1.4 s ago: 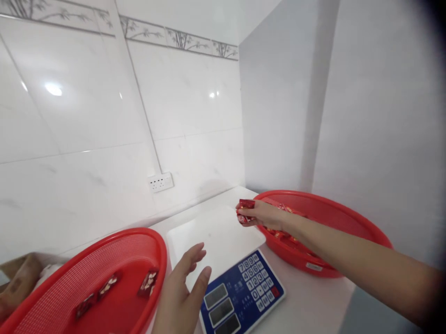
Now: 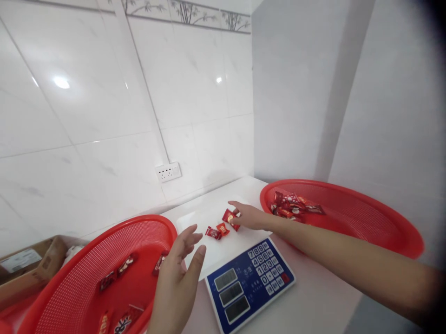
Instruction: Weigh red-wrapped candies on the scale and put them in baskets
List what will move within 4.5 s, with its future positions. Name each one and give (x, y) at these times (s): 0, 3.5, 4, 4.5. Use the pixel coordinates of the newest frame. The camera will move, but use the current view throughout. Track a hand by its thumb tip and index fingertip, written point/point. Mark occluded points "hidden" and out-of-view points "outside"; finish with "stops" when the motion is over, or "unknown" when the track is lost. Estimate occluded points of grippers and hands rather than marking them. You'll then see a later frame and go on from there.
right hand: (230, 221)/(227, 203) (311, 226)/(311, 231) unknown

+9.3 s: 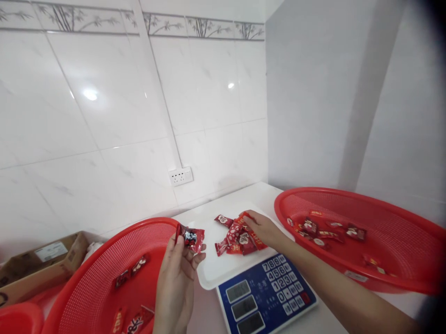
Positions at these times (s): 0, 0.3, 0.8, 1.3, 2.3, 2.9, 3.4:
red candy with black-and-white print: (191, 238) (189, 238) (180, 241) (185, 248) (185, 252) (184, 253) (185, 255)
orange-red candy packet: (244, 218) (244, 215) (276, 219) (253, 223) (230, 217) (273, 235) (288, 247)
left hand: (186, 234)/(186, 232) (182, 234)/(184, 233) (174, 241)/(179, 234) (181, 243)/(181, 237) (181, 242)/(182, 235) (181, 243)/(181, 237) (184, 240)/(183, 237)
right hand: (243, 216)/(242, 223) (244, 213)/(244, 220) (277, 210)/(276, 215) (249, 223)/(242, 221) (228, 220)/(222, 219) (264, 235)/(256, 234) (276, 243)/(268, 240)

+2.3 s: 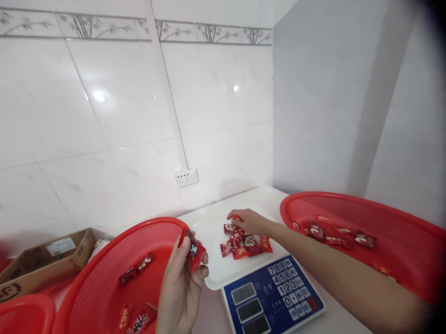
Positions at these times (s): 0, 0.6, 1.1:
orange-red candy packet: (236, 219) (281, 238) (296, 251)
right hand: (234, 221)/(228, 221) (271, 238)/(263, 237) (283, 246)/(275, 243)

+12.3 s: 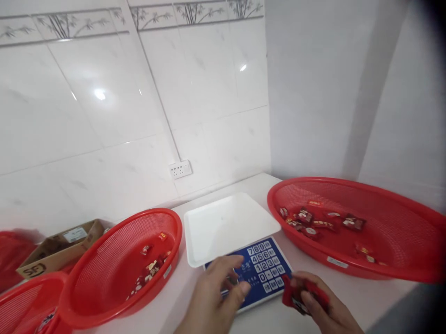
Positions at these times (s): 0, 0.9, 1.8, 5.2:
red candy with black-and-white print: hidden (219, 231) (220, 216) (220, 216)
orange-red candy packet: hidden (236, 221) (229, 230) (233, 216)
left hand: (240, 278)/(238, 256) (198, 229)/(199, 225) (204, 233)/(207, 224) unknown

